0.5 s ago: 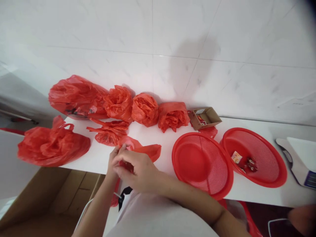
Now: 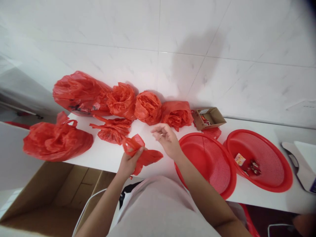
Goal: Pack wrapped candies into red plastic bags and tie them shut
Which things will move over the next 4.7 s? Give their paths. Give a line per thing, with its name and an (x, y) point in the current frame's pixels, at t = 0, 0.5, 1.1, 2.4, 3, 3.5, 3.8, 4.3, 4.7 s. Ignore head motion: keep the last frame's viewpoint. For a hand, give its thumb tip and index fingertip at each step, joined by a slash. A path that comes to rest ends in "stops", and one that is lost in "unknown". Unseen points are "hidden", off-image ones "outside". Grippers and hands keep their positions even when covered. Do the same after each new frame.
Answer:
small red plastic bag: (141, 155) (142, 156) (140, 154) (149, 165) (145, 151) (149, 166) (148, 154) (148, 160) (149, 158)
left hand: (143, 148)/(145, 150) (132, 141)/(134, 142) (145, 148)/(144, 141) (151, 163)/(154, 163) (145, 159)/(150, 162) (143, 155)/(149, 154) (127, 165)/(130, 172) (132, 162)/(134, 164) (144, 155)/(143, 156)
right hand: (152, 138)/(152, 131) (155, 154)/(154, 153) (145, 157)/(144, 152) (145, 163)/(142, 161) (151, 159)/(145, 155) (152, 154)/(153, 161) (172, 147)/(171, 152) (159, 153)/(160, 153) (156, 154)/(157, 151)

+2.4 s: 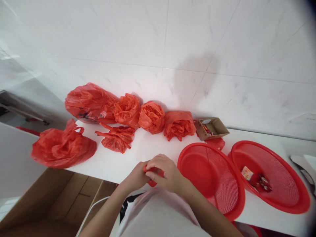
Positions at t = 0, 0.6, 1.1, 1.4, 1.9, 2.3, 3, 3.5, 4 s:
small red plastic bag: (154, 175) (150, 160) (153, 176) (152, 164) (151, 170) (151, 169) (149, 167) (151, 165) (118, 163)
left hand: (155, 173)/(158, 173) (149, 168)/(154, 171) (147, 165)/(153, 163) (131, 174)/(133, 182) (135, 171)/(137, 174) (147, 165)/(146, 166) (138, 155)/(137, 149) (147, 162)/(149, 161) (119, 161)/(115, 162)
right hand: (150, 172)/(147, 170) (155, 168)/(150, 164) (156, 163)/(157, 171) (175, 157)/(175, 162) (162, 163)/(163, 163) (159, 164)/(160, 161) (159, 158)/(160, 160) (163, 155)/(163, 158) (161, 160)/(160, 161)

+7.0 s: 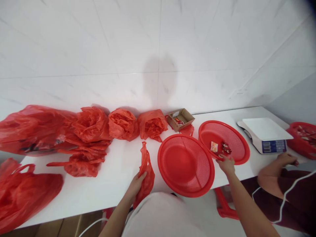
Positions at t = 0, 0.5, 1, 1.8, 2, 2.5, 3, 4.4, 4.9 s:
small red plastic bag: (145, 176) (179, 169) (140, 170) (140, 183) (136, 176) (134, 176) (134, 176) (138, 175) (136, 164)
red plastic colander basket: (186, 165) (205, 155) (223, 150) stops
red plastic colander basket: (228, 137) (233, 131) (177, 158) (183, 153) stops
left hand: (148, 171)/(149, 171) (183, 163)/(184, 163) (139, 167)/(141, 166) (136, 175)/(143, 177) (124, 173)/(132, 175) (129, 166)/(125, 160) (116, 163)/(123, 161) (127, 181)/(127, 161) (125, 176)/(124, 158)

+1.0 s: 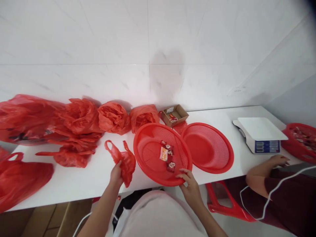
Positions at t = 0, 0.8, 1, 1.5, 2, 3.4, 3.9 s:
small red plastic bag: (126, 163) (120, 176) (117, 169) (114, 169) (116, 169) (120, 169) (121, 158)
red plastic colander basket: (162, 154) (172, 149) stops
bunch of red and white wrapped candies: (167, 147) (167, 147) (167, 147) (167, 147) (167, 147) (167, 147) (173, 141)
left hand: (125, 160)/(127, 160) (116, 168)/(124, 171) (105, 165)/(115, 168) (112, 159)/(110, 153) (99, 156)/(108, 155) (108, 173)/(112, 154) (108, 168)/(110, 152)
right hand: (181, 180)/(177, 178) (126, 166)/(127, 161) (130, 158)/(131, 161) (115, 168)/(115, 170) unknown

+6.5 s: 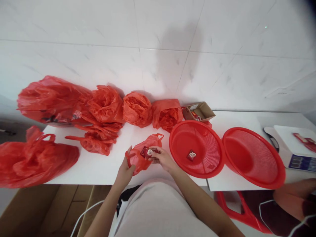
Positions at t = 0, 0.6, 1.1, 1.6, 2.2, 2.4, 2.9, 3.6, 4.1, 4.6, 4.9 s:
small red plastic bag: (144, 155) (144, 155) (144, 156) (143, 158) (130, 163) (132, 168) (131, 170) (144, 188) (135, 178) (140, 176) (142, 177)
left hand: (134, 166)/(130, 147) (134, 170)/(129, 150) (136, 166)/(136, 156) (131, 167)/(131, 165) (95, 169)/(98, 168) (101, 168)/(104, 167) (96, 168)/(96, 176) (153, 193)/(159, 177) (134, 164)/(139, 176) (140, 169)/(148, 174) (140, 180)/(150, 181)
right hand: (152, 152)/(151, 148) (161, 149)/(158, 142) (189, 155)/(188, 152) (155, 147)/(158, 136) (163, 142)/(164, 141) (161, 148)/(163, 146) (168, 153)/(170, 151) (135, 196)/(134, 195) (153, 172)/(152, 172) (152, 185)/(152, 187) (145, 160)/(137, 157)

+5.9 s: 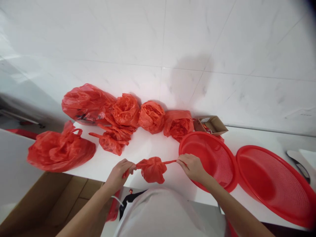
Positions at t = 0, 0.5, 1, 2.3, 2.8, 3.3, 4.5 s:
small red plastic bag: (153, 169) (157, 163) (155, 167) (157, 174) (150, 168) (110, 153) (108, 152)
left hand: (133, 166)/(133, 173) (151, 168)/(152, 170) (145, 168)/(145, 168) (146, 161)/(147, 156) (143, 166)/(147, 164) (106, 151)/(107, 147) unknown
right hand: (179, 159)/(179, 163) (161, 166)/(163, 159) (166, 166)/(166, 166) (168, 178)/(172, 183) (174, 178)/(175, 181) unknown

